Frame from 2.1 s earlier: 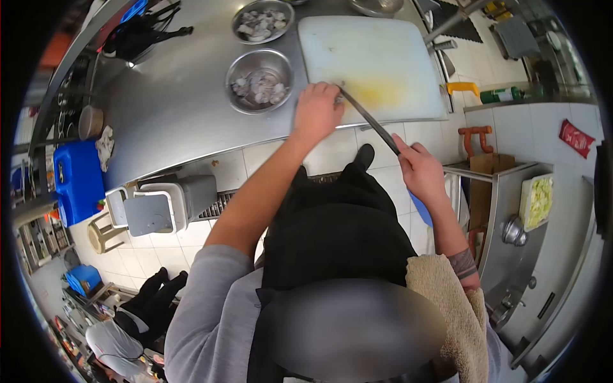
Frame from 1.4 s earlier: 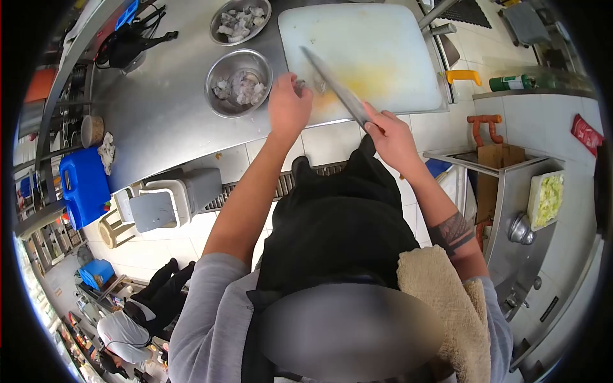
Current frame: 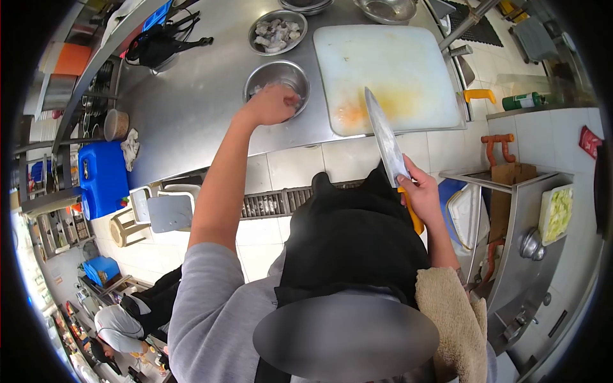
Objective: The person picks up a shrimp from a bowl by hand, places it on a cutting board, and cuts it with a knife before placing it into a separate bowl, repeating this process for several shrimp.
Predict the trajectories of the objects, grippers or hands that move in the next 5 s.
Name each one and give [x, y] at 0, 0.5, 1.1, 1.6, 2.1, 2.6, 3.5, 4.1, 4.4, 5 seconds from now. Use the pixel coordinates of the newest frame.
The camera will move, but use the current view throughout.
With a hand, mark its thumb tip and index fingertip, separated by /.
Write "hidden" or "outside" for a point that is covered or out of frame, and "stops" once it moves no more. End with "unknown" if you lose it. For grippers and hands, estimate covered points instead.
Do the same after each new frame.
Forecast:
chef's knife with yellow handle: [394, 163] [400, 163] [409, 165] [398, 141] [400, 157] [388, 189] [410, 179] [396, 174] [392, 168] [397, 164]
raw gray shrimp: hidden [295, 102] [298, 99] [369, 104] [369, 106] [364, 108] stops
left hand: [288, 107]/[291, 101] [295, 102]/[294, 96] [304, 107]/[298, 101] [372, 108]/[372, 98] [370, 108]/[372, 102] [364, 115]/[368, 101] [366, 111]/[362, 109] [348, 82]/[348, 80] [281, 102]/[281, 102] [225, 236]/[225, 239]
right hand: [399, 177]/[400, 155] [405, 172]/[405, 152] [412, 175]/[414, 156] [401, 148]/[402, 131] [406, 166]/[404, 148] [395, 200]/[394, 182] [416, 194]/[417, 172] [407, 189]/[406, 167] [403, 185]/[402, 162] [405, 179]/[402, 158]

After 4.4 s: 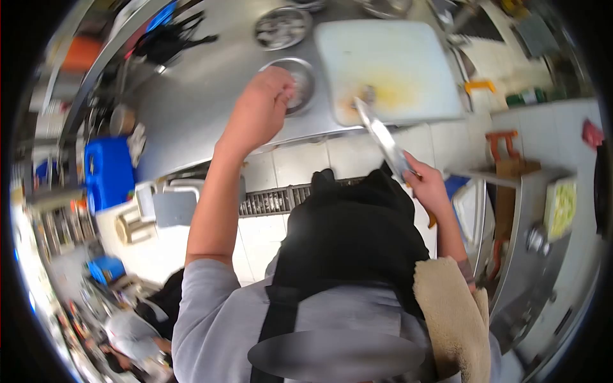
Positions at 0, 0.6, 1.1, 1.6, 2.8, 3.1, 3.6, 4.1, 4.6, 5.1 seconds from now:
chef's knife with yellow handle: [395, 156] [399, 152] [408, 139] [411, 126] [393, 128] [393, 144] [401, 152] [404, 149] [403, 145] [399, 138]
raw gray shrimp: hidden hidden hidden hidden hidden hidden [296, 90] [282, 88] [370, 94] [366, 97]
left hand: [285, 87]/[284, 87] [230, 231]/[230, 233] [363, 117]/[361, 111] [362, 103]/[364, 97] [283, 97]/[287, 93] [293, 98]/[290, 93] [296, 98]/[295, 87] [283, 80]/[281, 78] [373, 99]/[369, 87] [368, 102]/[367, 95]
right hand: [406, 173]/[404, 150] [408, 167]/[405, 146] [426, 155]/[417, 134] [429, 140]/[413, 119] [399, 136]/[397, 116] [399, 153]/[398, 133] [405, 159]/[406, 141] [409, 159]/[409, 141] [409, 154]/[409, 137] [405, 143]/[402, 127]

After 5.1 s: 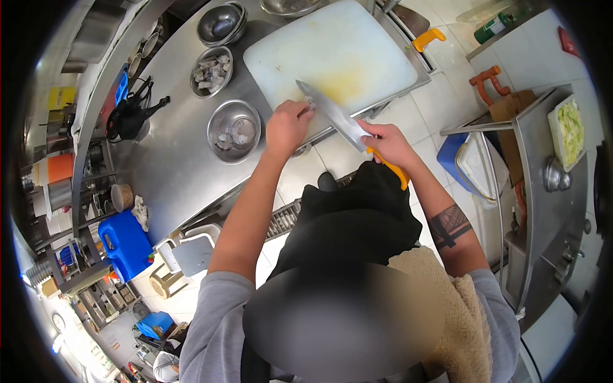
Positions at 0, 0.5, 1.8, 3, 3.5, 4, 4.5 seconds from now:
chef's knife with yellow handle: [355, 134] [358, 177] [372, 159] [369, 146] [368, 134] [364, 126] [335, 110]
left hand: [309, 112]/[307, 104] [303, 122]/[308, 109] [306, 104]/[304, 101] [128, 275]/[132, 276] [269, 231]/[267, 222] [304, 116]/[301, 109] [292, 108]/[284, 102]
right hand: [362, 137]/[355, 121] [367, 186]/[362, 169] [385, 166]/[377, 147] [379, 159]/[374, 138] [377, 148]/[372, 125] [388, 132]/[366, 116] [346, 117]/[334, 100]

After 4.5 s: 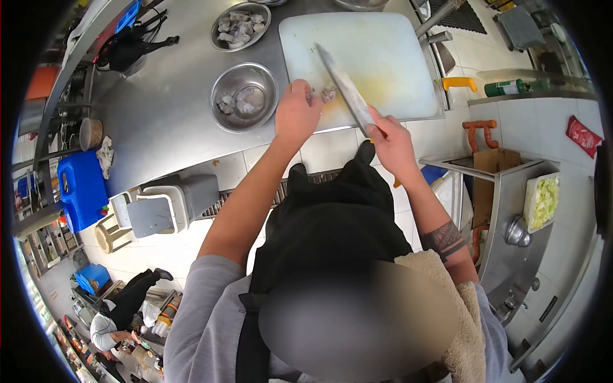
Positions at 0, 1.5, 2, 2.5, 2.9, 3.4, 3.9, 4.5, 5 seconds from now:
chef's knife with yellow handle: [362, 115] [374, 137] [374, 142] [369, 149] [376, 153] [361, 129] [355, 162] [348, 199] [374, 175]
raw gray shrimp: hidden hidden hidden [245, 105] [229, 87] [325, 95] stops
left hand: [318, 96]/[311, 87] [277, 86]/[276, 80] [227, 25]/[212, 18] [235, 111]/[239, 102] [233, 90]/[232, 87] [327, 96]/[324, 88] [322, 104]/[325, 97] [327, 107]/[324, 94] [325, 97]/[322, 96]
right hand: [371, 126]/[365, 106] [378, 142]/[379, 122] [379, 149]/[378, 129] [375, 157]/[374, 138] [380, 161]/[382, 142] [367, 137]/[364, 119] [363, 169]/[361, 152] [361, 208]/[355, 191] [384, 186]/[381, 167]

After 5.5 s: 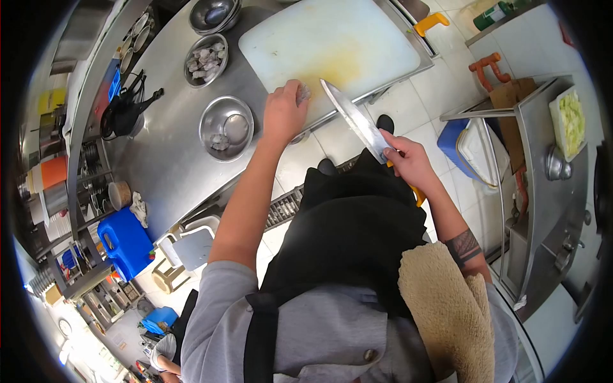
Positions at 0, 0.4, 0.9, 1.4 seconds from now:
chef's knife with yellow handle: [374, 140] [358, 121] [344, 106] [297, 99]
raw gray shrimp: [303, 94] [300, 90] [287, 89] [210, 57]
left hand: [306, 98]/[299, 85] [296, 100]/[296, 94] [285, 94]/[275, 87] [216, 58]/[209, 51]
right hand: [385, 151]/[378, 132] [389, 139]/[368, 118] [357, 113]/[345, 95] [304, 100]/[293, 79]

